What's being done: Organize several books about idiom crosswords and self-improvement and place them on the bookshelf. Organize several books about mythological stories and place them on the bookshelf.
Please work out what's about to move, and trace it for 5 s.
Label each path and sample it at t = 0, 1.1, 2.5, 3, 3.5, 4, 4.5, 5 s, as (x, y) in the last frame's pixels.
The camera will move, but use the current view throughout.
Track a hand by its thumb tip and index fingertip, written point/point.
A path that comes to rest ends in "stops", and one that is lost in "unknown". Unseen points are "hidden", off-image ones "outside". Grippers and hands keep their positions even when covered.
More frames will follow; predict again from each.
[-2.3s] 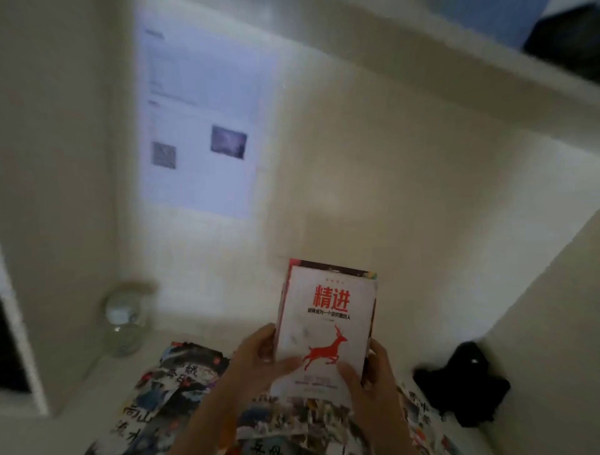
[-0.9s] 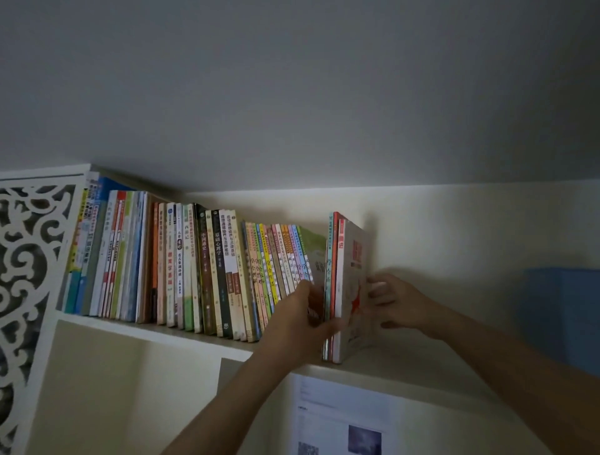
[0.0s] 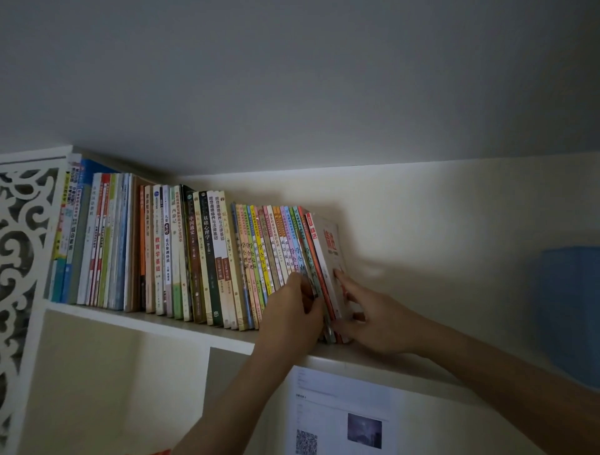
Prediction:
book bundle with white red-deer cover: (328, 277) (341, 317) hidden hidden hidden hidden hidden hidden
left hand: (321, 290)/(314, 288) outside outside outside outside outside outside outside
right hand: (328, 320)/(330, 261) outside outside outside outside outside outside outside

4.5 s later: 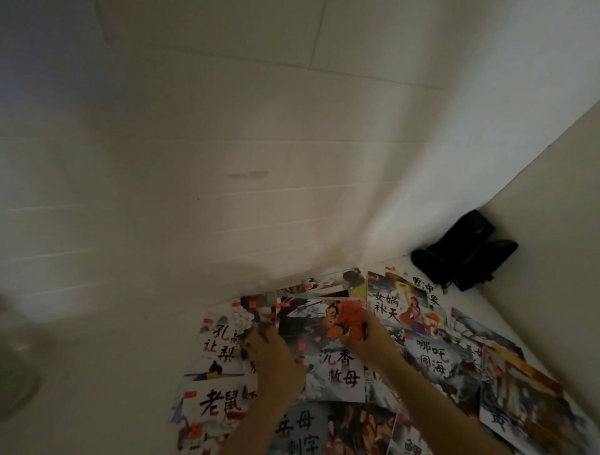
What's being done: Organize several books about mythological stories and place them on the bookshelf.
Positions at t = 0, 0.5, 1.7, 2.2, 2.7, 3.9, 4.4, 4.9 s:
picture book bundle with orange-robed boy (沉香救母): (322, 349) (331, 338) (343, 376) (360, 375) (371, 370) hidden hidden hidden
white picture book with red sedan chair (老鼠嫁女): (214, 419) (214, 419) (235, 432) (226, 351) (290, 343) (354, 351) stops
picture book with blue-robed figure (孔融让梨): (217, 349) (217, 349) (217, 349) (217, 349) (217, 349) (232, 356) (249, 358) (185, 343)
picture book with orange beast (年的传说): hidden hidden hidden (243, 432) (243, 432) (243, 432) (247, 423) (219, 391)
left hand: (302, 348)/(270, 321) (310, 326)/(307, 297) outside/(184, 401) (205, 346)/(179, 337) (271, 347)/(245, 320) (262, 369)/(193, 331) (270, 374)/(233, 344) (202, 357)/(182, 332)
right hand: (336, 334)/(342, 316) (352, 325)/(354, 307) (366, 375)/(366, 357) (382, 376)/(382, 355) (391, 370)/(390, 356) (374, 364)/(382, 345) (373, 363)/(386, 343) (377, 364)/(388, 346)

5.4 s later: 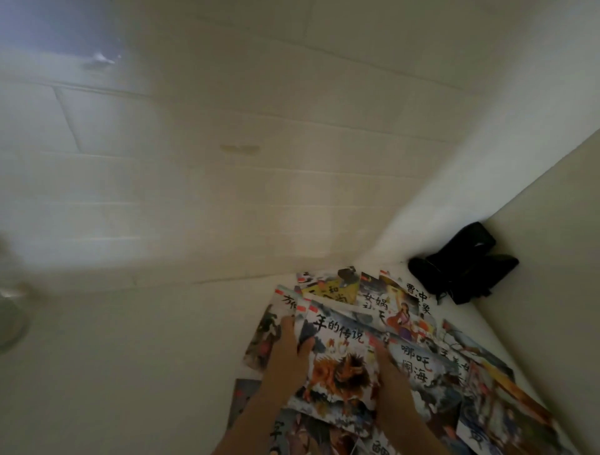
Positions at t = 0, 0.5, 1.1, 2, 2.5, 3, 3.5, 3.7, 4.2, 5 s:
white picture book with red sedan chair (老鼠嫁女): (340, 324) (342, 302) hidden hidden hidden hidden hidden hidden hidden hidden
picture book with purple-robed figure (方仲永的故事): (274, 328) (285, 317) (325, 302) (359, 340) (519, 253) hidden hidden hidden hidden hidden
left hand: (312, 333)/(304, 318) (290, 348)/(270, 314) (308, 309)/(293, 293) (333, 339)/(323, 303) (417, 245)/(432, 195) unknown
right hand: (368, 343)/(358, 354) (357, 355)/(376, 346) (380, 335)/(368, 353) (356, 357)/(395, 340) (471, 295)/(542, 244) unknown

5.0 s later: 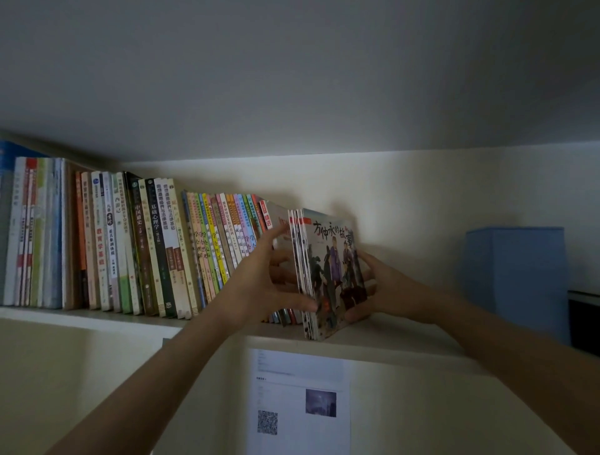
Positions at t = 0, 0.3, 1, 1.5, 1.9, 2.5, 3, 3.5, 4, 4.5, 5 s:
picture book with purple-robed figure (方仲永的故事): (328, 274) (309, 269) (299, 274) (306, 285) hidden hidden hidden hidden hidden hidden hidden
left hand: (313, 308)/(293, 219) (308, 301)/(292, 239) (297, 300)/(292, 245) (341, 429)/(350, 418) outside outside outside unknown
right hand: (350, 321)/(337, 254) (322, 317)/(315, 267) (297, 315)/(290, 283) (395, 428)/(378, 409) outside unknown

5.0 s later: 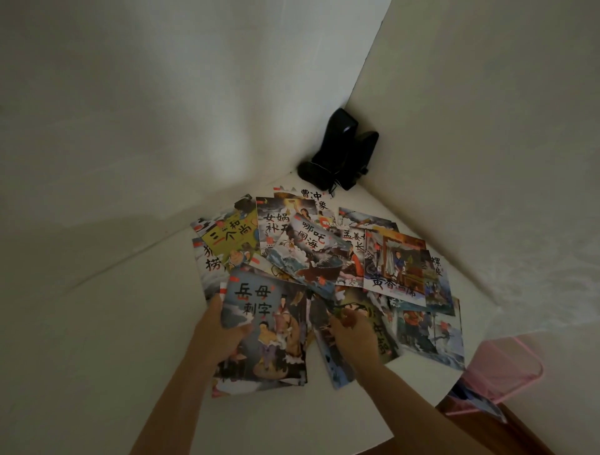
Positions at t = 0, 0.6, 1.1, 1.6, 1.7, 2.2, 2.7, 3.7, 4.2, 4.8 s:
gray picture book (岳母刺字): (264, 326) (271, 303) (270, 303) hidden hidden hidden hidden hidden hidden hidden
olive green picture book (女娲造人): (361, 328) (358, 341) (390, 302) (277, 292) (277, 291) (273, 292) (266, 309) hidden hidden hidden
picture book with sea and dragon (哪吒闹海): (311, 251) (311, 251) (311, 251) (311, 251) (311, 251) (322, 240) (300, 266) (314, 269) (311, 295) hidden
zodiac picture book (十二生肖): hidden hidden (318, 290) (318, 290) (318, 290) (318, 290) (349, 262) (398, 217) (316, 266) (342, 233)
left hand: (251, 323)/(229, 292) (258, 299)/(246, 274) (255, 290)/(251, 282) (271, 291)/(250, 286) (264, 300)/(248, 283) (260, 301)/(247, 282) (238, 274)/(247, 292) (296, 265)/(291, 259) (305, 264)/(295, 246) (339, 235)/(319, 205)
right hand: (333, 315)/(337, 314) (362, 353)/(397, 337) (414, 304)/(418, 291) (307, 278)/(298, 256) (309, 259)/(314, 242) (323, 258)/(349, 239) (325, 247)/(318, 237) (427, 203)/(426, 207) (342, 261)/(352, 251) (358, 234)/(365, 227)

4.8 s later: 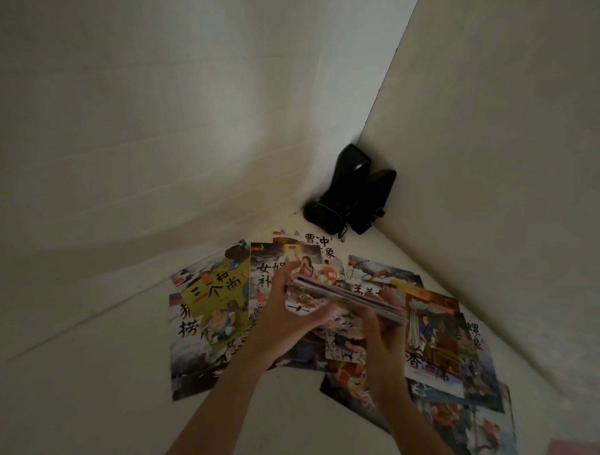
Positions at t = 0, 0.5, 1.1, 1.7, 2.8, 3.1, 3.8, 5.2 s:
zodiac picture book (十二生肖): (342, 305) (342, 307) (292, 377) (276, 397) stops
picture book with brown bedroom scene (黄香温席): (429, 340) (429, 340) (429, 340) (429, 340) (482, 356) (485, 356) (476, 356) (489, 312)
picture book with red-robed woman (孟姜女哭长城): (361, 293) (361, 293) (361, 293) (361, 293) (390, 319) (402, 315) (431, 325) hidden
left hand: (337, 307)/(314, 264) (318, 257)/(312, 244) (271, 351)/(259, 324) (274, 354)/(262, 331) (436, 350)/(412, 308) (428, 340)/(420, 315) (429, 350)/(416, 317) (429, 288)/(430, 282)
right hand: (363, 307)/(376, 291) (381, 287)/(367, 292) (327, 376)/(332, 360) (322, 423)/(335, 405) (459, 333)/(483, 349) (469, 352)/(475, 356) (464, 348)/(477, 347) (484, 325)/(492, 313)

